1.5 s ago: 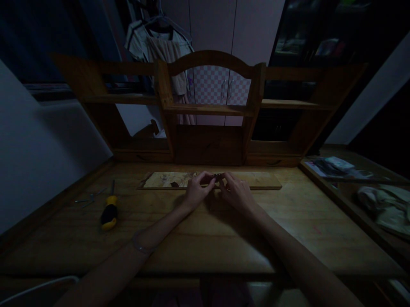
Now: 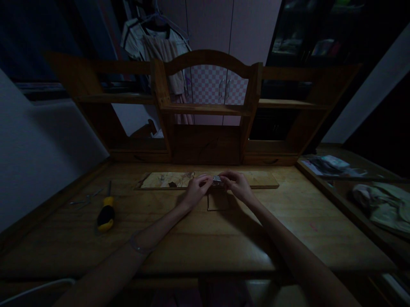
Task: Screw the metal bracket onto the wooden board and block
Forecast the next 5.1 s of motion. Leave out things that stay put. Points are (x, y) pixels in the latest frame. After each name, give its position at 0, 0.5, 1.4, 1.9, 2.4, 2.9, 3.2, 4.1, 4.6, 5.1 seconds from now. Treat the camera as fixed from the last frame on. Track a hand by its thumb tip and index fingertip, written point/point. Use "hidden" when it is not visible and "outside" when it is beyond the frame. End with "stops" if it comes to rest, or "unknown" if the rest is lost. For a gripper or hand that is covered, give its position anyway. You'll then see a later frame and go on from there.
right hand: (221, 177)/(219, 178) (218, 183)/(215, 184) (220, 188)/(218, 188) (221, 186)/(220, 188) (221, 186)/(220, 188) (220, 186)/(220, 189) (221, 185)/(221, 188) (222, 187)/(222, 182) (219, 187)/(217, 185) (220, 186)/(217, 186)

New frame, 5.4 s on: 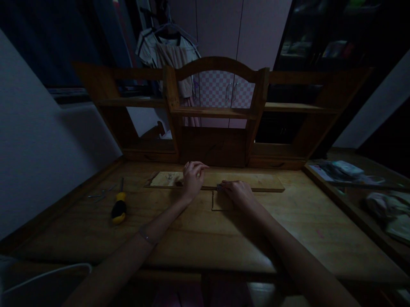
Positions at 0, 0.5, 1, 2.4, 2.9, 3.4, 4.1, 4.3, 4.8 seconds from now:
yellow and black screwdriver: (120, 205) (120, 205) (120, 205) (120, 205) (139, 174) (168, 130) (231, 151) (227, 153) (227, 153)
left hand: (201, 169)/(207, 167) (118, 177)/(117, 177) unknown
right hand: (224, 188)/(222, 187) (225, 187)/(223, 188) (224, 187)/(223, 188) (223, 176)/(218, 168) unknown

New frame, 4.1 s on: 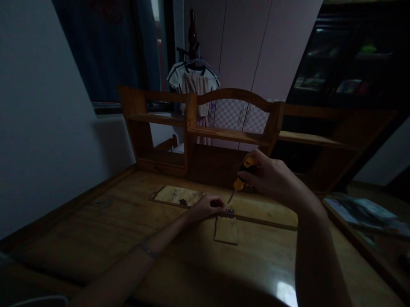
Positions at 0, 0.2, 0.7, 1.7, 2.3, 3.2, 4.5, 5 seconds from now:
yellow and black screwdriver: (242, 177) (238, 179) (238, 179) (235, 178) (231, 177) stops
left hand: (227, 211)/(226, 208) (227, 210)/(225, 208) (227, 210)/(226, 208) (227, 211)/(226, 208) (227, 209)/(226, 208) (226, 214)/(226, 209) (227, 216)/(225, 210) (221, 201)/(221, 197)
right hand: (242, 174)/(247, 166) (238, 175)/(242, 168) (237, 175)/(241, 168) (230, 170)/(236, 165) (230, 167)/(229, 151) (230, 164)/(228, 154) (232, 164)/(227, 155) (237, 164)/(233, 157)

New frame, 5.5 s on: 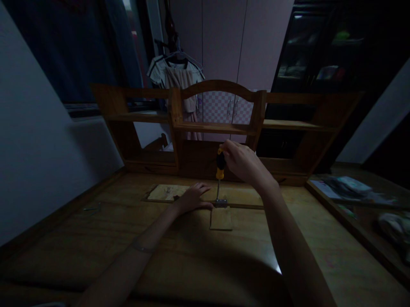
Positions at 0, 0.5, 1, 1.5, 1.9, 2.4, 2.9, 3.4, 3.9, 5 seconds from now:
right hand: (228, 152)/(223, 151) (226, 152)/(226, 151) (228, 153)/(224, 149) (225, 154)/(221, 149) (224, 154)/(219, 144) (226, 153)/(219, 146) (225, 154)/(219, 147) (226, 154)/(220, 149) (224, 153)/(226, 152) (226, 153)/(226, 151)

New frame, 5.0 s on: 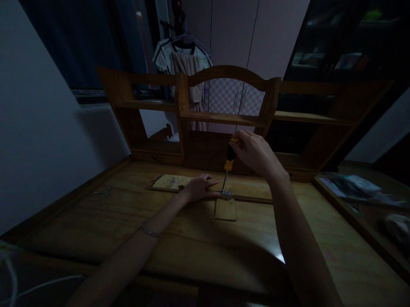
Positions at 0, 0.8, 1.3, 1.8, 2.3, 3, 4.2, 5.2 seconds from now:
right hand: (235, 144)/(234, 142) (236, 146)/(233, 140) (237, 146)/(234, 140) (237, 146)/(233, 140) (240, 146)/(233, 140) (236, 147)/(230, 140) (232, 143)/(229, 136) (229, 145)/(223, 135)

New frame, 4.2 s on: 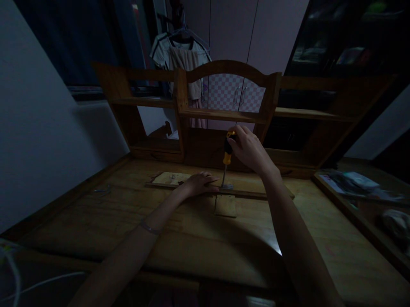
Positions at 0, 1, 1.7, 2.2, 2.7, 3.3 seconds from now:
left hand: (217, 191)/(219, 179) (218, 193)/(219, 178) (222, 188)/(220, 187) (219, 179)/(220, 186) (223, 189)/(219, 189) (224, 193)/(220, 188)
right hand: (232, 140)/(229, 133) (229, 142)/(223, 132) (227, 143)/(226, 135) (229, 144)/(227, 134) (231, 144)/(227, 133) (226, 148)/(224, 139)

